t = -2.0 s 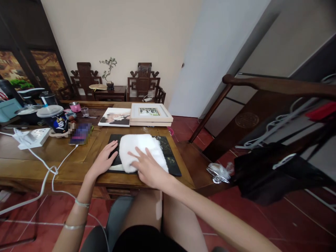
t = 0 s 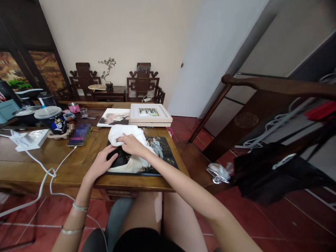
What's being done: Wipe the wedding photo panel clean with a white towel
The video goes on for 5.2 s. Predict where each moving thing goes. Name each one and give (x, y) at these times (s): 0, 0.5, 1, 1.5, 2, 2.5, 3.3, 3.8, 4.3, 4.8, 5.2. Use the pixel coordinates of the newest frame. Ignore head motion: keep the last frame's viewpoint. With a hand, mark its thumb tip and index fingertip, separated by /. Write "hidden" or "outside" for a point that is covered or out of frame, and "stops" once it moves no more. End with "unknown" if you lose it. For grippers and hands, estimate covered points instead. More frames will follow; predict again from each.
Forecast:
folded white towel: (129, 138) (163, 140) (156, 164) (163, 139) (166, 159) (166, 150) (162, 137) (169, 173) (162, 140) (159, 167) (157, 138)
right hand: (125, 145)/(114, 144) (162, 152)/(151, 147) (172, 186)/(154, 189) (165, 152)/(152, 148) (180, 179)/(163, 179) (170, 166)/(156, 161) (167, 151)/(155, 148) (192, 199)/(171, 202) (161, 152)/(149, 146) (177, 192)/(157, 193) (154, 149)/(143, 144)

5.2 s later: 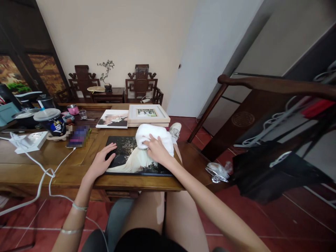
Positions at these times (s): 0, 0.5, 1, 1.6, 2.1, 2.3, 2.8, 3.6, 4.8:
folded white towel: (154, 139) (144, 168) (147, 142) (166, 154) (125, 162) (144, 166) (153, 164) (168, 162) (169, 171)
left hand: (117, 153)/(119, 147) (116, 153)/(119, 147) (116, 154)/(118, 147) (116, 154)/(119, 147) (103, 145)/(108, 137) (114, 150)/(117, 143) (116, 153)/(119, 148) stops
right hand: (151, 149)/(141, 144) (164, 188)/(150, 196) (144, 154)/(133, 149) (169, 171)/(155, 167) (128, 182)/(116, 184) (154, 189)/(138, 190) unknown

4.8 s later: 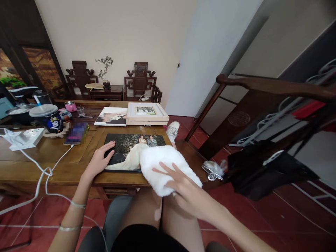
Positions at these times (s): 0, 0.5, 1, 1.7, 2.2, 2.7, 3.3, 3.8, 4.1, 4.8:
folded white towel: (167, 169) (161, 136) (167, 168) (166, 153) (158, 142) (167, 155) (157, 136) (164, 161) (155, 155) (151, 165)
right hand: (182, 194)/(163, 193) (161, 148)/(150, 144) (181, 194)/(162, 192) (170, 171)/(155, 168) (162, 157)/(149, 154) (171, 175)/(155, 170) (160, 148)/(148, 144) (172, 184)/(155, 181) (162, 173)/(147, 172) (158, 187)/(143, 187)

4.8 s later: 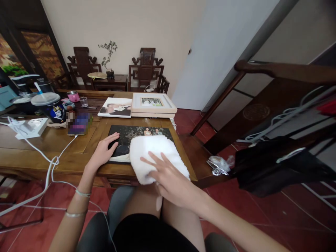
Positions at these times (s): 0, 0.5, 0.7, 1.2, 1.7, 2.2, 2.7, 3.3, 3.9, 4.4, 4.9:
folded white towel: (156, 158) (152, 129) (152, 134) (150, 148) (145, 130) (170, 148) (132, 142) (165, 142) (129, 127) (170, 134) (169, 146)
left hand: (119, 142)/(122, 136) (119, 142)/(121, 136) (119, 142)/(121, 136) (119, 142)/(122, 136) (119, 142)/(122, 136) (119, 142)/(122, 136) (108, 133)/(111, 125) (120, 142)/(123, 137) stops
right hand: (163, 180)/(147, 179) (151, 141)/(140, 136) (149, 146)/(138, 141) (160, 164)/(145, 164) (142, 143)/(131, 138) (179, 168)/(161, 164) (130, 159)/(118, 157) (167, 160)/(153, 156) (127, 135)/(116, 132) (172, 149)/(159, 145) (175, 163)/(160, 160)

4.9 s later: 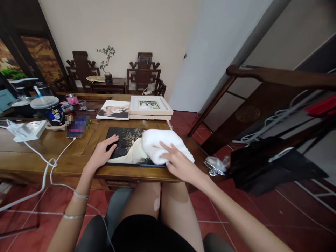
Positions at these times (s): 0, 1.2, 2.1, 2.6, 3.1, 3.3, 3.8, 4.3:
folded white towel: (165, 147) (165, 138) (165, 146) (159, 139) (152, 142) (150, 128) (148, 156) (143, 131)
right hand: (172, 164)/(157, 161) (168, 152)/(156, 148) (170, 163)/(156, 161) (157, 152)/(145, 147) (154, 157)/(141, 154) (148, 139)/(138, 134) (150, 177)/(137, 175) (140, 143)/(130, 138)

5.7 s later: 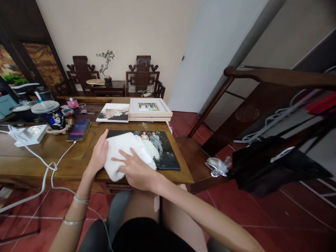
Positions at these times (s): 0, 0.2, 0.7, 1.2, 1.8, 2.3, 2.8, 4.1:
folded white towel: (128, 155) (141, 159) (127, 130) (156, 129) (165, 159) (163, 131) (168, 167) (155, 141)
left hand: (108, 140)/(109, 130) (116, 144)/(117, 136) (118, 147)/(119, 141) stops
right hand: (131, 173)/(118, 175) (153, 178)/(136, 181) (125, 138)/(115, 135) (156, 139)/(145, 138) (178, 181)/(160, 179) (165, 141)/(153, 139) (187, 194)/(167, 194) (158, 154)/(145, 151)

